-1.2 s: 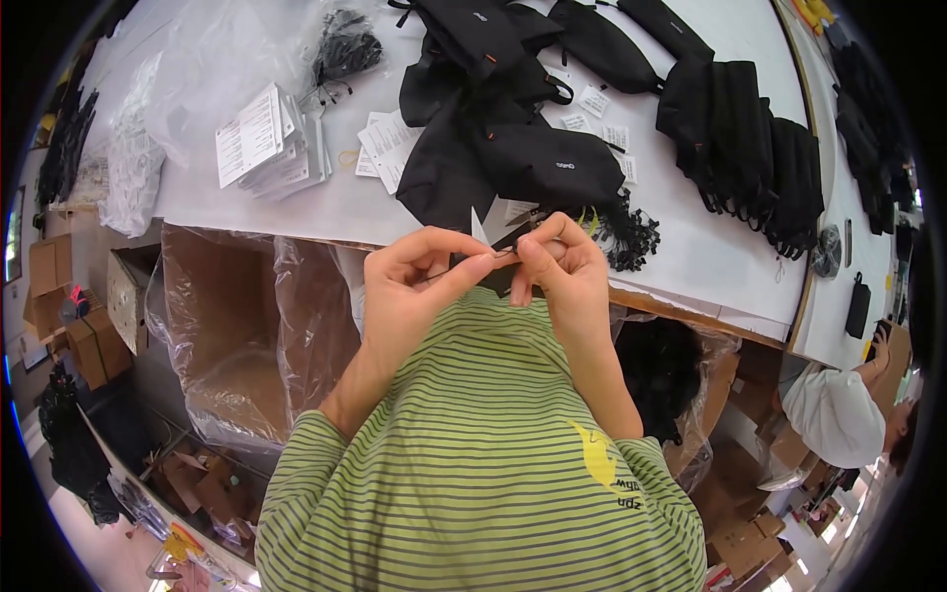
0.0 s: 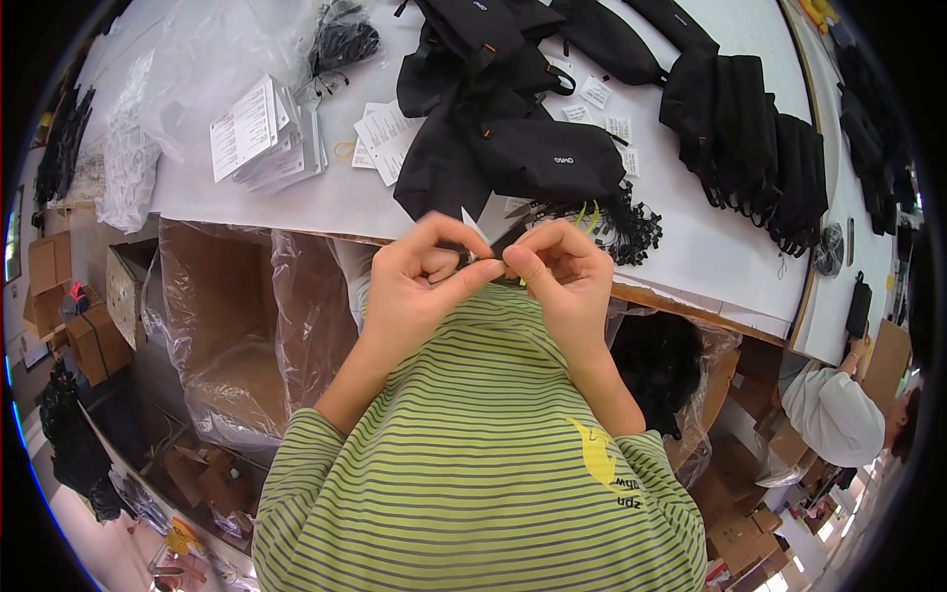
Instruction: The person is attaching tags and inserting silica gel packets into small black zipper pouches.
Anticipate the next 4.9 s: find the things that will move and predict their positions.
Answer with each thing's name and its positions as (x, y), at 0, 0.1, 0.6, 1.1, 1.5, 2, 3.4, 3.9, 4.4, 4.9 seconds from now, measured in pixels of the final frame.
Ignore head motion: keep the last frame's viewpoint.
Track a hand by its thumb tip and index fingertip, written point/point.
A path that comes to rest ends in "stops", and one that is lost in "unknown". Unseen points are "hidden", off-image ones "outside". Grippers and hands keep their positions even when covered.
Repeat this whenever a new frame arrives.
black and white hang tags with string: (496, 240) (486, 266) (476, 230) (467, 313) hidden hidden (610, 327) (659, 375) (659, 176) (603, 208)
black zipper pouch: (442, 167) (442, 167) (458, 153) (445, 173) (451, 215) (454, 239) (454, 290) (446, 304) (508, 354) (508, 305)
left hand: (493, 265)/(481, 252) (493, 266)/(474, 252) (445, 171)/(429, 152) (422, 219)/(402, 186) (439, 235)/(350, 208) (437, 270)/(448, 263) (408, 306)/(408, 285) (437, 330)/(438, 310) (499, 379)/(493, 356) (464, 338)/(466, 317)
right hand: (506, 254)/(515, 261) (501, 258)/(512, 266) (517, 286)/(528, 304) (508, 216)/(496, 215) (508, 239)/(512, 229) (512, 245)/(528, 242) (593, 315)/(592, 247) (678, 358)/(654, 338) (669, 177)/(649, 191) (600, 236)/(609, 253)

